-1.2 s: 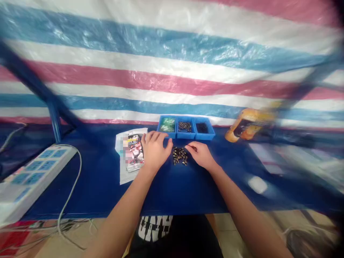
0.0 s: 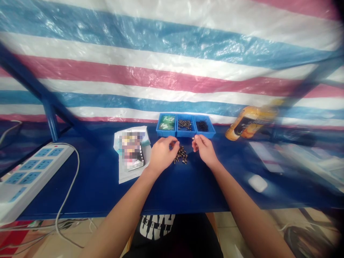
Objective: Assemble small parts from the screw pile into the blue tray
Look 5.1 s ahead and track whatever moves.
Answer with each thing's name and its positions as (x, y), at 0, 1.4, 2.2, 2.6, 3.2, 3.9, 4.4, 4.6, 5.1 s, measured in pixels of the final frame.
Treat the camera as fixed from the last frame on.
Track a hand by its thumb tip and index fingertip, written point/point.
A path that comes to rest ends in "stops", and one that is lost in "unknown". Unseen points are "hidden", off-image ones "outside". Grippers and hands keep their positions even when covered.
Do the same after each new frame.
left hand: (177, 143)/(178, 143) (181, 147)/(183, 147) (182, 148)/(183, 147) (181, 148)/(183, 147) (165, 136)/(161, 137) (175, 142)/(175, 143) (169, 146)/(176, 143) (170, 149)/(178, 148) (180, 149)/(183, 144)
right hand: (196, 136)/(195, 145) (188, 144)/(184, 145) (187, 146)/(183, 148) (186, 146)/(183, 148) (185, 146)/(184, 148) (194, 132)/(195, 131) (187, 148)/(179, 147) (186, 148)/(181, 148) (186, 142)/(185, 144)

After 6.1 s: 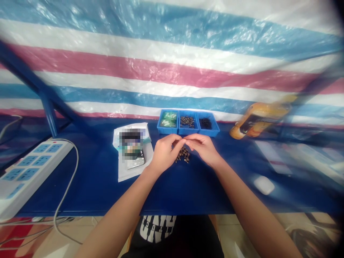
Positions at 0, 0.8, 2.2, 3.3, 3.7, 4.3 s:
right hand: (186, 141)/(185, 140) (193, 132)/(197, 123) (186, 148)/(185, 148) (188, 140)/(185, 143) (187, 142)/(182, 141) (191, 136)/(191, 133)

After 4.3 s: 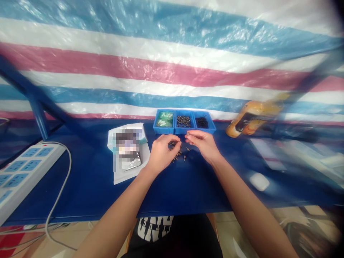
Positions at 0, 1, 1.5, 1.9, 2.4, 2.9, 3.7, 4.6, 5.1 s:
small black and brass screw part: hidden hidden hidden hidden hidden (186, 146) (184, 140) stops
left hand: (179, 143)/(181, 142) (179, 141)/(182, 137) (183, 144)/(182, 143) (179, 139)/(178, 136) (174, 138)/(176, 137) (177, 139)/(178, 140) (184, 143)/(183, 143) (180, 143)/(182, 144) (180, 142)/(182, 141)
right hand: (188, 136)/(188, 133) (181, 146)/(177, 145) (184, 140)/(184, 147) (187, 136)/(192, 147) (185, 151)/(186, 150) (189, 146)/(188, 149) (185, 139)/(184, 140) (183, 140)/(183, 144) (183, 139)/(182, 142)

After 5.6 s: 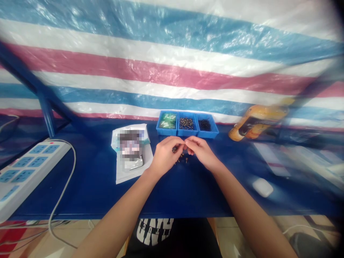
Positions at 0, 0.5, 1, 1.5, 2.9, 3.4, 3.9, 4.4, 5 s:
left hand: (182, 146)/(185, 145) (184, 144)/(185, 143) (184, 145)/(185, 145) (184, 146)/(186, 145) (185, 146)/(186, 145) (185, 146)/(187, 145) (183, 146)/(185, 145) (184, 145)/(184, 143) (176, 142)/(178, 141)
right hand: (185, 141)/(185, 146) (187, 139)/(187, 145) (185, 140)/(186, 147) (185, 140)/(186, 147) (186, 139)/(189, 149) (186, 140)/(189, 149) (185, 142)/(185, 145) (185, 141)/(186, 146) (189, 147)/(187, 148)

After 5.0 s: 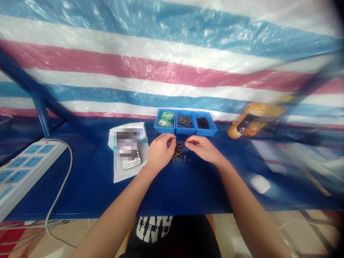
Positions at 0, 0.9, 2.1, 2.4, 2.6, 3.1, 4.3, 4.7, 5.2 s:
left hand: (174, 141)/(177, 140) (182, 144)/(183, 142) (180, 147)/(180, 151) (179, 148)/(180, 152) (179, 147)/(179, 151) (181, 143)/(183, 144) (183, 146)/(185, 146) (173, 138)/(176, 137) (171, 144)/(176, 141)
right hand: (187, 145)/(186, 146) (188, 146)/(186, 144) (186, 149)/(184, 148) (186, 150)/(183, 149) (185, 149)/(181, 147) (185, 142)/(183, 140) (185, 139)/(189, 149) (191, 134)/(193, 124) (184, 147)/(175, 145)

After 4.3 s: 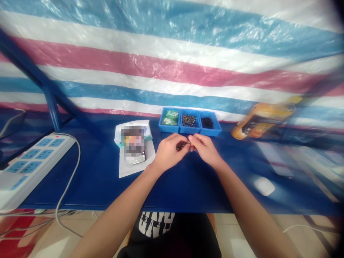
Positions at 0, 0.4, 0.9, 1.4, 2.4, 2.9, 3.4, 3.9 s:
left hand: (187, 144)/(189, 145) (177, 137)/(180, 136) (175, 142)/(180, 140) (176, 143)/(181, 143) (182, 138)/(184, 139) (181, 139)/(183, 137) (179, 144)/(181, 143) (182, 144)/(182, 142)
right hand: (189, 137)/(192, 147) (195, 133)/(198, 123) (188, 146)/(178, 143) (183, 146)/(180, 148) (188, 139)/(186, 142) (196, 131)/(196, 138) (194, 141)/(189, 139) (191, 142)/(188, 142)

